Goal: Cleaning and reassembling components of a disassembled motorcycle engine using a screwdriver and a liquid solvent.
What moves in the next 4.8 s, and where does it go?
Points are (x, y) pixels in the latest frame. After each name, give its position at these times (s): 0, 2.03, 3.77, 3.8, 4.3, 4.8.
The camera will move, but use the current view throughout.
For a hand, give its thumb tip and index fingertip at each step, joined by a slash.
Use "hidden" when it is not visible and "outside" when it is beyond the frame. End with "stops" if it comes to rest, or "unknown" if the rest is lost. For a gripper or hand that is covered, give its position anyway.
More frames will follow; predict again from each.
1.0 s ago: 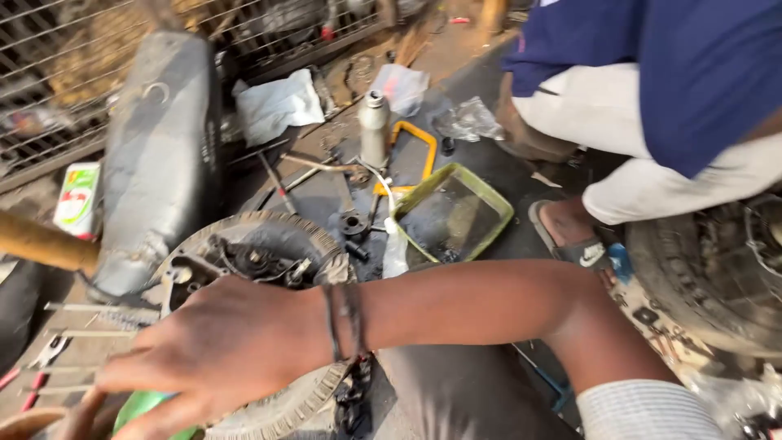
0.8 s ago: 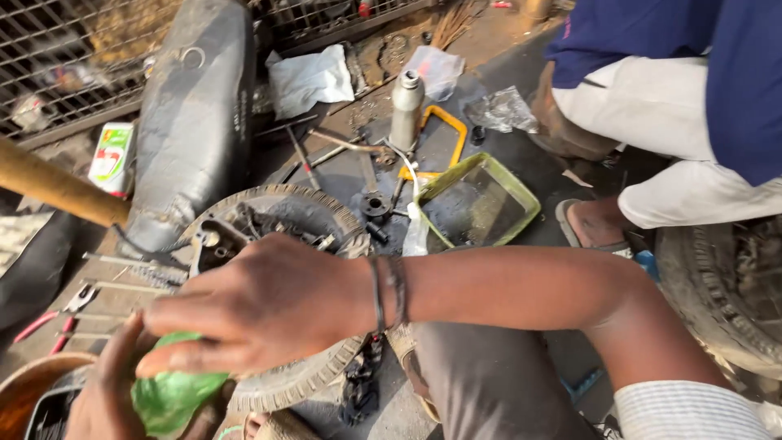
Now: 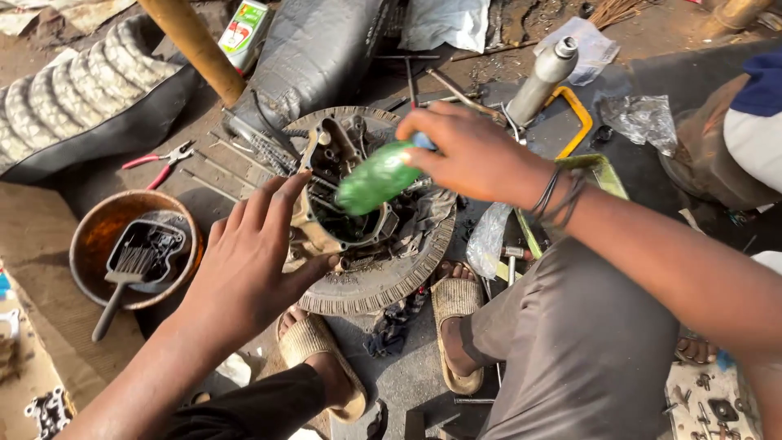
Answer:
green plastic bottle: (381, 177) (356, 161) (445, 180) (447, 165) (412, 137) (381, 111)
left hand: (332, 262)/(297, 167) (368, 209)/(314, 131) (330, 247)/(325, 184) (329, 245)/(324, 185) unknown
right hand: (405, 157)/(407, 141) (395, 191)/(371, 140) (487, 189)/(465, 163) (496, 174)/(475, 150) (527, 113)/(509, 94) (372, 111)/(369, 85)

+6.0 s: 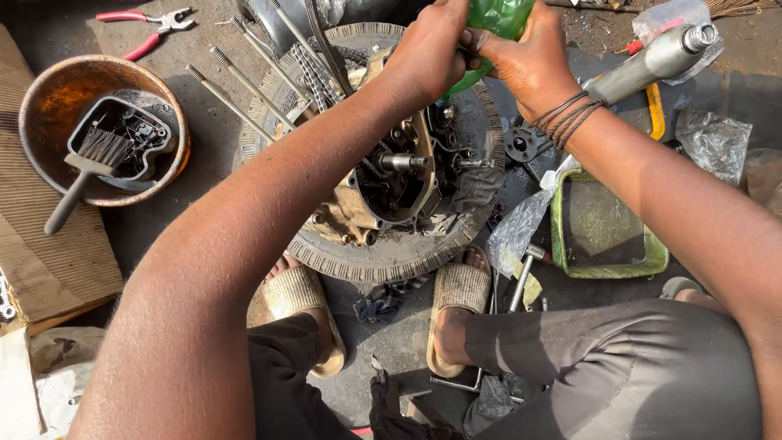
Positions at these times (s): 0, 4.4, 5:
green plastic bottle: (489, 31) (531, 197) (531, 197)
motorcycle engine crankcase: (385, 169) (348, 128) (371, 91)
left hand: (475, 58)/(474, 3) (365, 41)/(365, 19) (439, 198)/(459, 176)
right hand: (466, 35)/(481, 7) (498, 380)/(509, 361) (494, 348)/(507, 340)

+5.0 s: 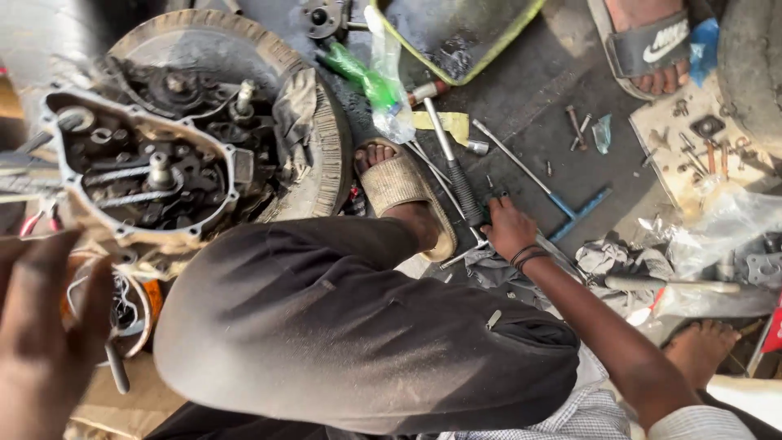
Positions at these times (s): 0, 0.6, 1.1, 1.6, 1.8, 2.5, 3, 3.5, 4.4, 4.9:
long green-handled screwdriver: (544, 244) (493, 230) (582, 155) (531, 90) (424, 362) outside outside (280, 405) (132, 351) hidden
red-tipped mallet: (452, 161) (452, 161) (452, 161) (452, 161) (452, 161) (452, 161) (452, 161) (452, 161) (418, 222) (442, 239)
grey cloth rag: (499, 271) (499, 291) (582, 286) (556, 313) (351, 423) outside outside (382, 306) (374, 325) (374, 325)
left hand: (202, 232)/(182, 210) outside outside outside outside (179, 399)/(172, 387) (187, 436)/outside (170, 413)/(161, 401) (106, 405)/(111, 363) (82, 376)/(89, 331)
right hand: (483, 228)/(489, 211) (516, 254)/(527, 234) (634, 187)/(628, 150) (714, 225)/(739, 222) (493, 380)/(522, 359) outside/(303, 401) outside (457, 288)/(461, 292) (418, 227)/(420, 227) (439, 285)/(447, 277)

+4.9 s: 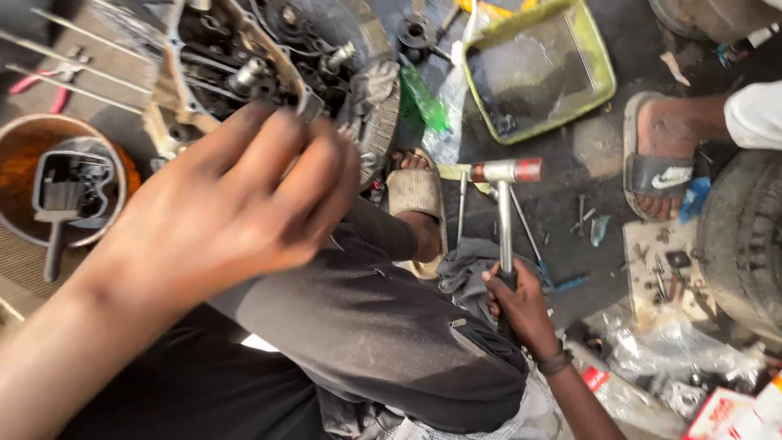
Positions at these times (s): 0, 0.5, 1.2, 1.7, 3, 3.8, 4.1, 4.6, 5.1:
long green-handled screwdriver: hidden hidden hidden hidden hidden (445, 113) outside (406, 160) (97, 199)
red-tipped mallet: (506, 238) (503, 233) (494, 229) (518, 251) (479, 264) hidden hidden hidden hidden
left hand: (289, 172)/(327, 134) (389, 125)/(398, 100) (405, 168)/(447, 161) (418, 174)/(461, 168) (414, 169)/(445, 172) (158, 78)/outside (254, 167)/(266, 118) unknown
right hand: (480, 279)/(488, 276) (469, 262)/(475, 258) (475, 262)/(482, 255) (491, 276)/(501, 274) (495, 293)/(502, 276) (557, 198)/(586, 155) (414, 232)/(435, 149) (440, 188)/(447, 121) (351, 252)/(341, 193)

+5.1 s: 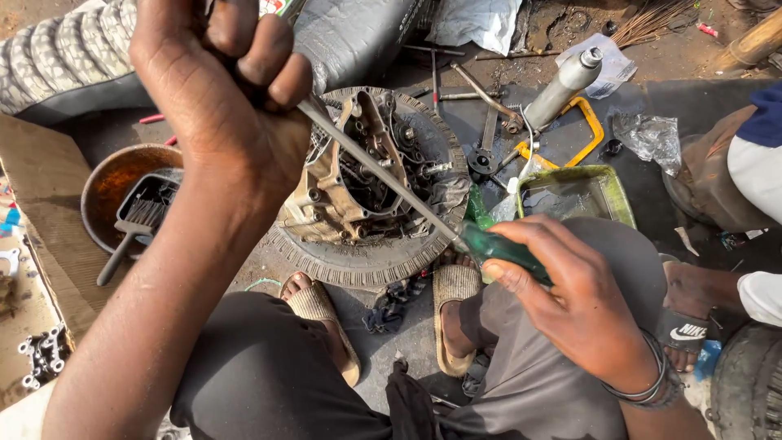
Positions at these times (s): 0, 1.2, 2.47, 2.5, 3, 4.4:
long green-handled screwdriver: (409, 196) (453, 166) (428, 90) (425, 91) (421, 94) (417, 108)
left hand: outside/(203, 34) (378, 10)/(386, 47) (413, 121)/(413, 110) (414, 121)/(412, 112) (401, 118)/(409, 115) (392, 133)/(397, 125)
right hand: (491, 273)/(496, 236) (484, 253)/(511, 227) (449, 52)/(462, 39) (447, 54)/(460, 39) (423, 77)/(431, 75) (397, 109)/(404, 103)

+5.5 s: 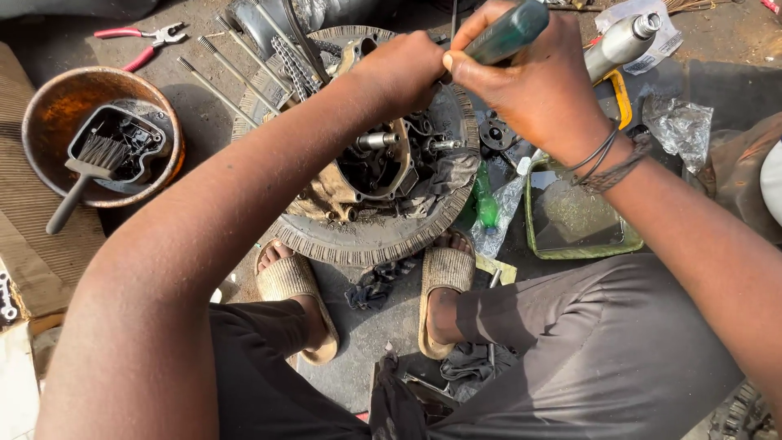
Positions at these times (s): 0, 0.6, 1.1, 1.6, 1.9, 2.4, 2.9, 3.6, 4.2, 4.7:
long green-handled screwdriver: (464, 59) (474, 73) (482, 123) (498, 155) (483, 176) (466, 196) (463, 187) (444, 170) (439, 179) (444, 184)
left hand: (422, 90)/(431, 83) (427, 98)/(437, 89) (437, 110)/(443, 108) (435, 119)/(435, 118) (409, 107)/(426, 98) (394, 144)/(419, 76) (399, 129)/(419, 54) (396, 123)/(419, 55) (392, 124)/(417, 60) (388, 123)/(411, 70)
right hand: (451, 66)/(461, 56) (468, 78)/(483, 75) (519, 152)/(484, 110) (479, 194)/(471, 134) (488, 204)/(473, 169) (479, 221)/(466, 192) (474, 214)/(463, 175) (450, 202)/(448, 165) (447, 222)/(443, 184) (454, 224)/(448, 185)

